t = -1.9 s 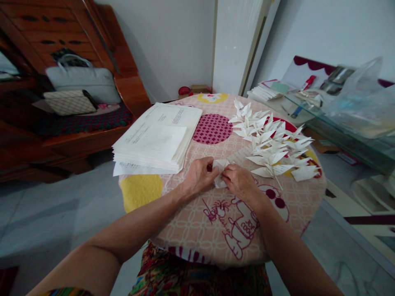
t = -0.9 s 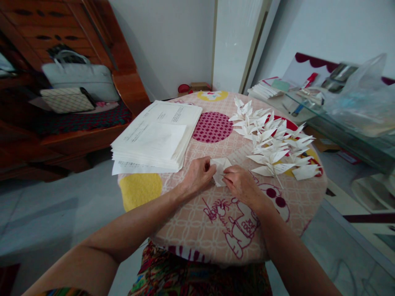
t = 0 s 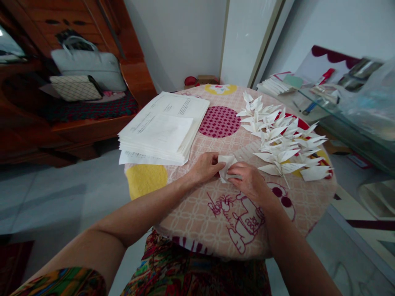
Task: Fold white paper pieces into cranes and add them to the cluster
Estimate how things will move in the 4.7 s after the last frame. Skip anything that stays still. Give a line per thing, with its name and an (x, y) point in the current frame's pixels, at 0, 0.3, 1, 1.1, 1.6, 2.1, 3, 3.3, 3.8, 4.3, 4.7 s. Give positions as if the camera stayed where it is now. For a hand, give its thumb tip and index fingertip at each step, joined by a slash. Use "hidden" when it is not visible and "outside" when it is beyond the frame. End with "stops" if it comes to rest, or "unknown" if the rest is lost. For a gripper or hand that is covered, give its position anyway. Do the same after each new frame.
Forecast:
left hand: (224, 164)/(220, 168) (226, 165)/(222, 171) (222, 164)/(223, 165) (218, 169)/(223, 167) (216, 172)/(222, 168) (215, 171)/(222, 167) stops
right hand: (230, 178)/(225, 177) (230, 175)/(226, 180) (225, 180)/(227, 186) (226, 179)/(227, 186) (226, 177)/(228, 185) (222, 181)/(223, 183) (224, 171)/(227, 179) (235, 166)/(235, 153) (230, 162)/(226, 159) (229, 161)/(226, 161) (231, 161)/(229, 162)

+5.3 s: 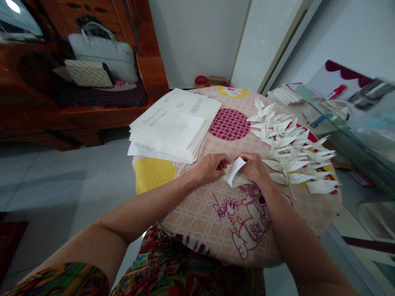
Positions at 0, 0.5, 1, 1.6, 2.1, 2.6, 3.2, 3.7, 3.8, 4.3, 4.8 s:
left hand: (220, 171)/(228, 166) (221, 172)/(228, 167) (221, 171)/(228, 166) (231, 154)/(229, 168) (243, 170)/(232, 172) (239, 171)/(236, 165) (241, 159)/(235, 168) (244, 173)/(240, 161) (247, 172)/(240, 161) (241, 160)/(235, 162) (237, 158)/(236, 161)
right hand: (236, 164)/(237, 167) (238, 166)/(236, 162) (238, 172)/(236, 174) (229, 176)/(225, 177) (244, 182)/(233, 179) (240, 182)/(235, 181) (238, 176)/(236, 179) (232, 181)/(231, 185) (228, 185)/(230, 186) (227, 182)/(229, 185) (232, 178)/(232, 183)

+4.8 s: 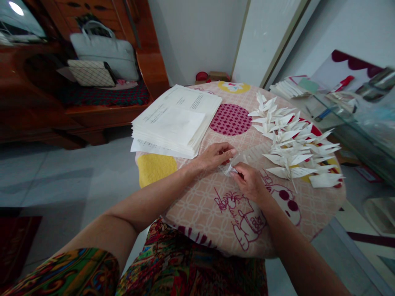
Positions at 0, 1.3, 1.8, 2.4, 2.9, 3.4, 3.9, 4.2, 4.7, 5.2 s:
left hand: (238, 152)/(236, 156) (230, 154)/(221, 156) (228, 155)/(223, 156) (231, 153)/(229, 153) (233, 154)/(232, 153) (235, 155)/(233, 155) (233, 161)/(228, 161) (229, 157)/(224, 158) (222, 155)/(225, 151) (226, 157)/(227, 151)
right hand: (233, 172)/(233, 178) (236, 176)/(234, 171) (238, 175)/(236, 179) (236, 171)/(241, 179) (233, 173)/(236, 178) (232, 173)/(239, 179) (231, 170)/(232, 172) (231, 169)/(231, 173) (237, 170)/(238, 167) (241, 171)/(238, 171)

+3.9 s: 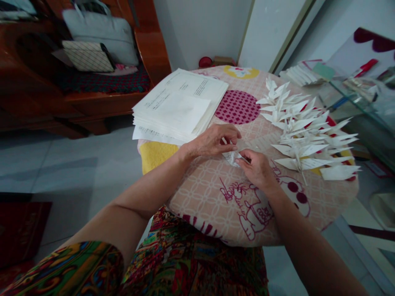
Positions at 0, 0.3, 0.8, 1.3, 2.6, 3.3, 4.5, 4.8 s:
small folded white paper: (233, 155) (233, 154) (237, 154) (237, 155) (237, 156) (237, 157) (244, 152) (244, 154)
left hand: (240, 149)/(235, 149) (236, 145)/(231, 147) (228, 144)/(231, 140) (232, 147)/(233, 140) (232, 146)/(230, 147) (232, 145)/(231, 147) (234, 144)/(230, 144) (237, 144)/(230, 146)
right hand: (237, 160)/(238, 162) (237, 158)/(237, 163) (243, 160)/(244, 157) (247, 162)/(244, 162) (246, 160)/(243, 155) (247, 158)/(245, 159) (257, 161)/(254, 152) (258, 163)/(255, 151)

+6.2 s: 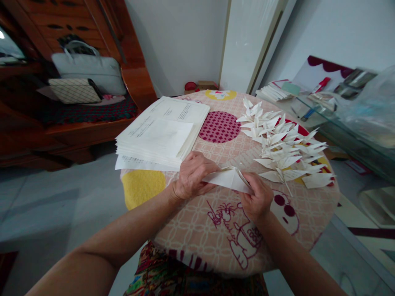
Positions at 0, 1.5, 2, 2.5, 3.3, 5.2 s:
left hand: (224, 185)/(219, 172) (224, 166)/(221, 167) (222, 168)/(223, 162) (225, 191)/(223, 190) (225, 193)/(227, 193) (223, 194)/(231, 195)
right hand: (243, 186)/(236, 176) (236, 176)/(233, 175) (237, 177)/(236, 181) (236, 178)/(236, 181) (214, 163)/(216, 169) (209, 163)/(209, 164)

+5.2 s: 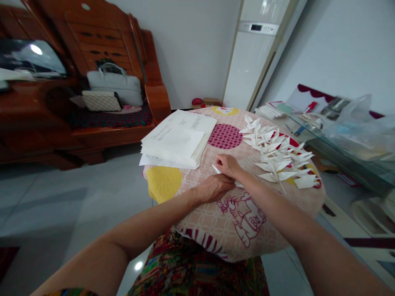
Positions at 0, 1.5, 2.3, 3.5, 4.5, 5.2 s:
left hand: (229, 190)/(235, 191) (231, 193)/(239, 187) (232, 192)/(237, 190) (219, 169)/(224, 166) (216, 172)/(228, 172) (224, 179)/(232, 177)
right hand: (216, 165)/(216, 166) (245, 182)/(242, 182) (242, 183)/(236, 181) (241, 186)/(232, 176) (241, 189)/(230, 173) (240, 189)/(230, 176)

